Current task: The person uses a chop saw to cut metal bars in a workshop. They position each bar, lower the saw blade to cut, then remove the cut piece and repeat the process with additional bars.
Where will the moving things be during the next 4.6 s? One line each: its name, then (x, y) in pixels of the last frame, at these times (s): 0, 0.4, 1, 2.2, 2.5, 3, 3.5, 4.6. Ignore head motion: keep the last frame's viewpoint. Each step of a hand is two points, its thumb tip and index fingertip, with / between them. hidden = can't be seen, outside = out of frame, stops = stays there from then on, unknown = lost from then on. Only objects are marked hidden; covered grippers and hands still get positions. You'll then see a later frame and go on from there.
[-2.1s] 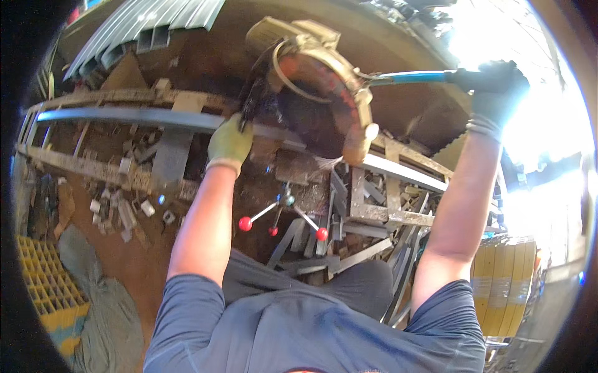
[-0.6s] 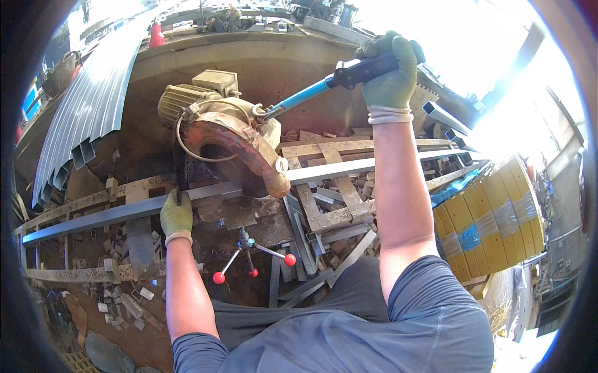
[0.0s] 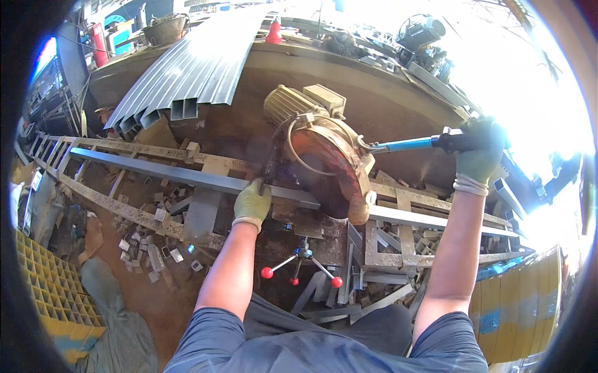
chop saw head with blue handle: (322, 149) (323, 150) (338, 162) (323, 131) (320, 124) (315, 130) stops
left hand: (268, 185)/(261, 180) (272, 185)/(264, 177) (277, 185)/(271, 181) (273, 186)/(265, 180) (274, 186)/(266, 179) (278, 194)/(270, 194) (284, 260)/(283, 262) (319, 284)/(318, 284)
right hand: (497, 124)/(486, 117) (495, 130)/(487, 120) (484, 133)/(485, 131) unknown

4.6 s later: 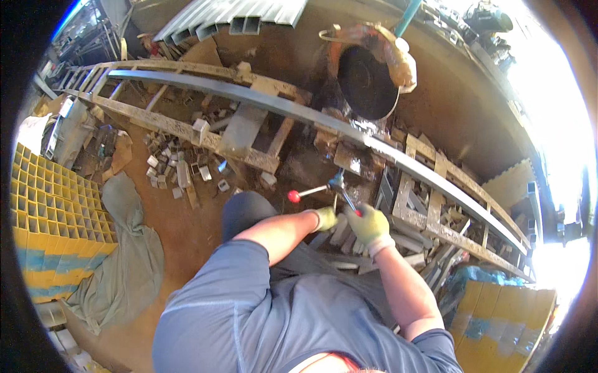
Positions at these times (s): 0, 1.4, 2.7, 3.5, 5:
square steel tube section: (243, 94) (239, 114) (306, 93) outside (211, 87)
left hand: (333, 223)/(332, 223) (299, 133)/(302, 135) (261, 78)/(243, 61) (181, 3)/outside (182, 252)/(184, 242)
right hand: (345, 208)/(353, 212) (370, 182)/(374, 162) (361, 164)/(362, 137) (328, 171)/(332, 142) (166, 185)/(170, 173)

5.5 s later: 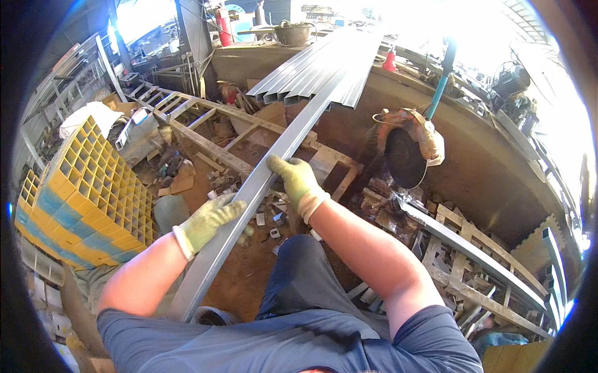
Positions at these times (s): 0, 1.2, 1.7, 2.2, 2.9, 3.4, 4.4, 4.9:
square steel tube section: (294, 138) (269, 86) (282, 76) (277, 68) (271, 71) hidden hidden hidden
left hand: (242, 209)/(249, 213) (250, 127)/(237, 116) (252, 109)/(240, 107) (258, 84)/(247, 83) (251, 83)/(243, 78) (273, 108)/(272, 96) (438, 232)/(445, 217) (441, 240)/(434, 229)
right hand: (270, 157)/(269, 165) (341, 245)/(335, 240) (361, 253)/(356, 248) (363, 265)/(361, 262) (356, 281)/(359, 276) (403, 283)/(401, 282) (473, 246)/(468, 244) (479, 264)/(473, 259)

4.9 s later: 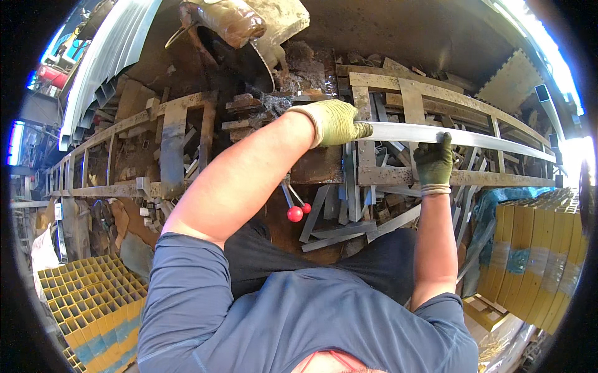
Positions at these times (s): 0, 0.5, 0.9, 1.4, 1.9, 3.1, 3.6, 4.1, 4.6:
long square steel tube: (453, 137) (413, 143) (354, 111) (319, 100) (300, 109) (231, 117) (232, 116) (243, 117) (267, 113)
left hand: (368, 135)/(353, 118) (269, 160)/(280, 130) (189, 137)/(197, 114) (154, 128)/(165, 112) (138, 139)/(143, 132) (175, 137)/(176, 125) (189, 133)/(196, 117) (178, 137)/(179, 124) (225, 130)/(229, 107)
right hand: (446, 137)/(434, 132) (400, 135)/(387, 139) (377, 129)/(384, 113) (381, 112)/(383, 90) (376, 117)/(375, 97) (375, 118)/(373, 100) (362, 116)/(360, 102) (350, 121)/(345, 101) (327, 142)/(325, 121)

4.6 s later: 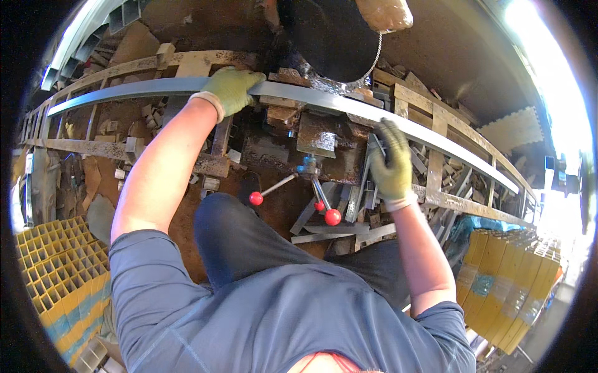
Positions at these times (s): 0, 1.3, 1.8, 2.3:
long square steel tube: (304, 95) (324, 98) (349, 108) (349, 108)
left hand: (250, 100)/(260, 75) (243, 96)/(254, 72) (271, 169)/(265, 151) (287, 186)/(271, 181)
right hand: (371, 147)/(376, 126) (324, 201)/(322, 186) (330, 198)/(321, 186) (336, 192)/(329, 180)

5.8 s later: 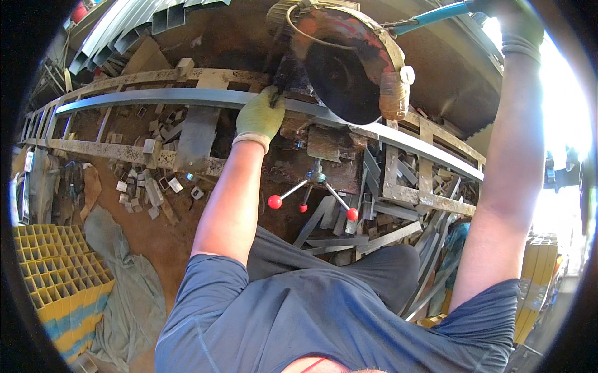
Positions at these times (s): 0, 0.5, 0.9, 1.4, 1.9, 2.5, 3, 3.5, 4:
long square steel tube: (294, 105) (296, 106) (296, 107) (311, 111) (305, 110) (310, 111) (301, 110) (293, 108) (290, 105)

